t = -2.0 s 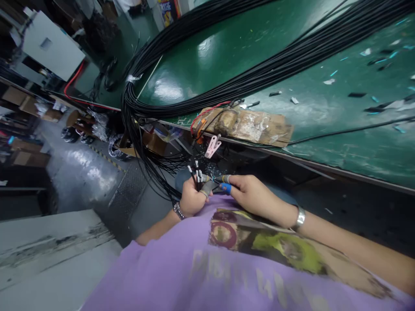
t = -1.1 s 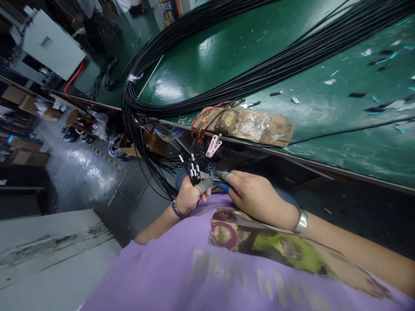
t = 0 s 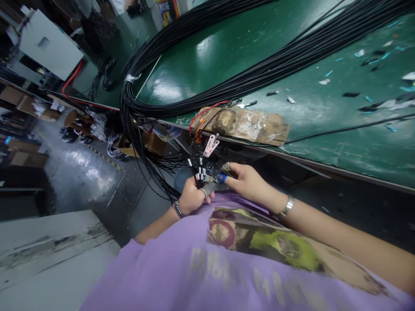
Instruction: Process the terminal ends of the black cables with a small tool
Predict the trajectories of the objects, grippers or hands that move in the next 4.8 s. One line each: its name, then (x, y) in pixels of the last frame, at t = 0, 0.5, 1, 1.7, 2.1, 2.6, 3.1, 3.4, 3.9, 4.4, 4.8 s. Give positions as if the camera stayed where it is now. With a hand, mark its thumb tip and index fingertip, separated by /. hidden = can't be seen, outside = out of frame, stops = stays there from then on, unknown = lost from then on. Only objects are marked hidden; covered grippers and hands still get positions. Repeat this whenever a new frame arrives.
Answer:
small dark snips: (226, 175) (218, 193) (221, 183) (226, 173) (222, 180) (232, 170) (228, 172) (230, 171) (227, 175) (235, 175) (224, 180)
left hand: (222, 183)/(213, 193) (221, 181)/(212, 186) (222, 184)/(213, 191) (222, 186)/(211, 193) (224, 187)/(212, 192) (223, 188)/(210, 195) (225, 188)/(212, 193) (221, 186)/(207, 197) (227, 190)/(213, 193) (222, 192)/(208, 198) (225, 193)/(209, 199)
right hand: (219, 177)/(221, 181) (225, 195)/(223, 196) (229, 185)/(223, 186) (215, 179)/(225, 184) (219, 183)/(228, 182) (221, 181)/(233, 184) (215, 181)/(228, 183) (217, 181)/(226, 181) (215, 179)/(224, 181) (222, 184)/(226, 186) (215, 186)/(222, 188)

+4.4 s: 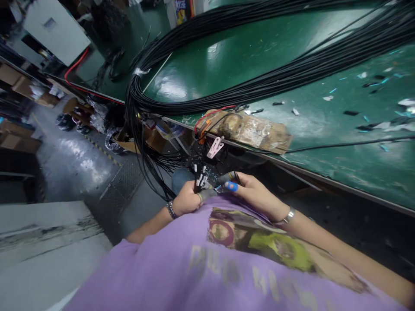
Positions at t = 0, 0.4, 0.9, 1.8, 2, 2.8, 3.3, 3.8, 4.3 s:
small dark snips: (235, 178) (223, 182) (228, 184) (228, 177) (229, 184) (228, 183) (230, 192) (229, 184) (234, 176)
left hand: (221, 193)/(206, 198) (224, 195)/(207, 199) (225, 196)/(206, 199) (228, 202)/(215, 199) (228, 200)/(213, 199) (224, 196)/(205, 199) (222, 196)/(206, 198) (222, 193)/(204, 198) (218, 191)/(203, 197)
right hand: (222, 185)/(224, 188) (214, 187)/(221, 189) (217, 189)/(222, 192) (214, 180)/(223, 184) (217, 188)/(224, 192) (223, 190)/(225, 194) (221, 191)/(223, 195) (215, 190)/(224, 192) (220, 179)/(223, 184)

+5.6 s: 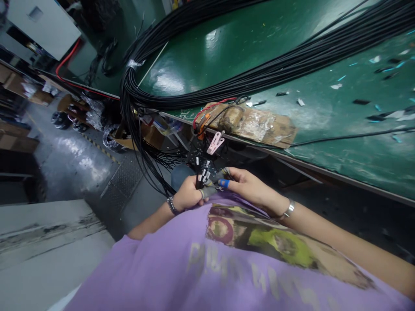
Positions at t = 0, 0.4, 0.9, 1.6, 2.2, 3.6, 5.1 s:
bunch of black cables with white-tipped ends: (202, 175) (202, 175) (196, 170) (200, 171) (200, 172) (199, 171) (203, 175)
small dark snips: (227, 175) (229, 183) (234, 176) (247, 169) (234, 178) (236, 173) (232, 181)
left hand: (222, 191)/(212, 192) (221, 193)/(212, 191) (216, 181)/(203, 190) (219, 185)/(206, 191) (218, 184)/(206, 191) (218, 183)/(207, 191) (221, 188)/(208, 191)
right hand: (216, 184)/(219, 182) (225, 189)/(216, 185) (223, 179)/(227, 172) (225, 174)/(229, 173) (222, 180)/(224, 178) (218, 181)/(222, 173) (228, 186)/(220, 181)

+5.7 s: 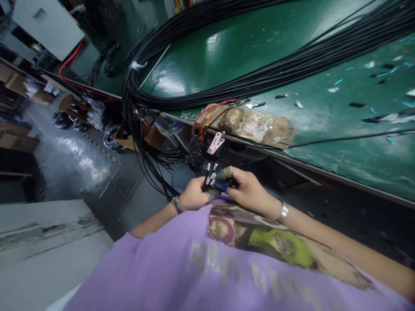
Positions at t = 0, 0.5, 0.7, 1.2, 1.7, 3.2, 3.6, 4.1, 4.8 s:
bunch of black cables with white-tipped ends: (209, 177) (201, 175) (199, 175) (200, 170) (192, 161) (187, 130) (188, 130) (193, 131) (193, 148)
small dark snips: (229, 182) (229, 182) (228, 182) (231, 178) (230, 177) (226, 156) (224, 153) (224, 155) (233, 164)
left hand: (227, 195)/(215, 192) (221, 195)/(211, 185) (217, 192)/(209, 183) (219, 190)/(207, 183) (213, 187)/(203, 180) (202, 155)/(199, 149) (203, 155)/(200, 149) (207, 157)/(202, 151) (205, 174)/(201, 168)
right hand: (226, 184)/(221, 183) (226, 188)/(215, 185) (228, 188)/(214, 184) (218, 184)/(223, 180) (215, 191)/(219, 181) (217, 142)/(215, 153) (221, 137)/(219, 152) (216, 138)/(214, 147) (228, 147)/(220, 161)

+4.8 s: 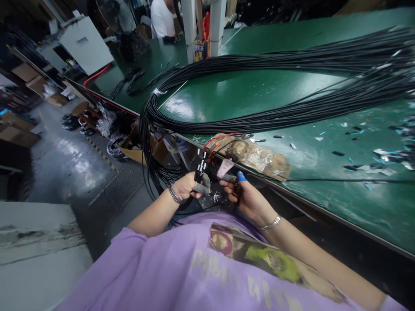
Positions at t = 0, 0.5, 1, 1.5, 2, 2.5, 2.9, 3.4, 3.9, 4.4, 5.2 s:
bunch of black cables with white-tipped ends: (201, 168) (204, 183) (211, 192) (209, 187) (209, 191) (207, 190) (208, 189) (208, 189) (203, 187) stops
small dark snips: (237, 188) (228, 191) (229, 193) (238, 190) (234, 193) (236, 196) (240, 193) (239, 194) (242, 193) stops
left hand: (211, 194)/(206, 187) (216, 203)/(215, 200) (226, 215)/(223, 204) (226, 202)/(211, 206) (226, 207)/(212, 210) (224, 204)/(208, 211) (228, 205)/(214, 210) (228, 202)/(214, 206) (223, 197)/(212, 202) (222, 202)/(214, 209) (223, 201)/(213, 205)
right hand: (234, 171)/(225, 183) (216, 197)/(219, 197) (215, 196)/(218, 200) (223, 187)/(225, 195) (218, 194)/(226, 200) (221, 202)/(225, 203) (230, 187)/(232, 205) (221, 198)/(224, 198) (224, 196)/(227, 192) (222, 196)/(226, 187) (223, 196)/(228, 186)

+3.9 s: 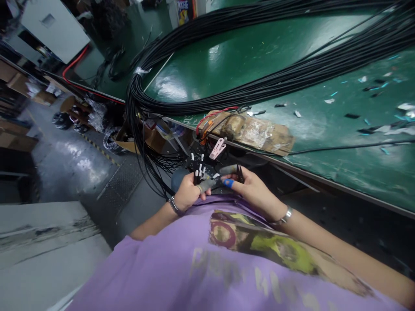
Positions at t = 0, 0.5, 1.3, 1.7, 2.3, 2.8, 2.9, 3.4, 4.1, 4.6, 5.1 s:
bunch of black cables with white-tipped ends: (198, 172) (200, 174) (200, 172) (199, 171) (212, 184) (184, 168) (188, 171) (201, 174) (190, 169) (191, 169) (194, 174)
small dark snips: (239, 174) (238, 173) (238, 172) (238, 173) (230, 177) (229, 177) (222, 178) (221, 184) (214, 178) (213, 178) (224, 178)
left hand: (219, 181)/(209, 186) (218, 185)/(211, 193) (220, 184)/(210, 189) (219, 183)/(210, 185) (223, 200)/(213, 198) (200, 178)/(197, 186) (203, 181)/(199, 190) (215, 185)/(208, 186) (207, 180)/(197, 185) (208, 183)/(199, 185) (215, 184)/(204, 187)
right hand: (220, 179)/(224, 174) (219, 179)/(223, 169) (219, 179)/(224, 168) (221, 181)/(223, 168) (224, 185)/(223, 178) (216, 186)/(217, 177) (212, 186)/(211, 175) (224, 189)/(225, 193) (221, 183)/(213, 180) (221, 182)/(218, 187) (211, 183)/(213, 179)

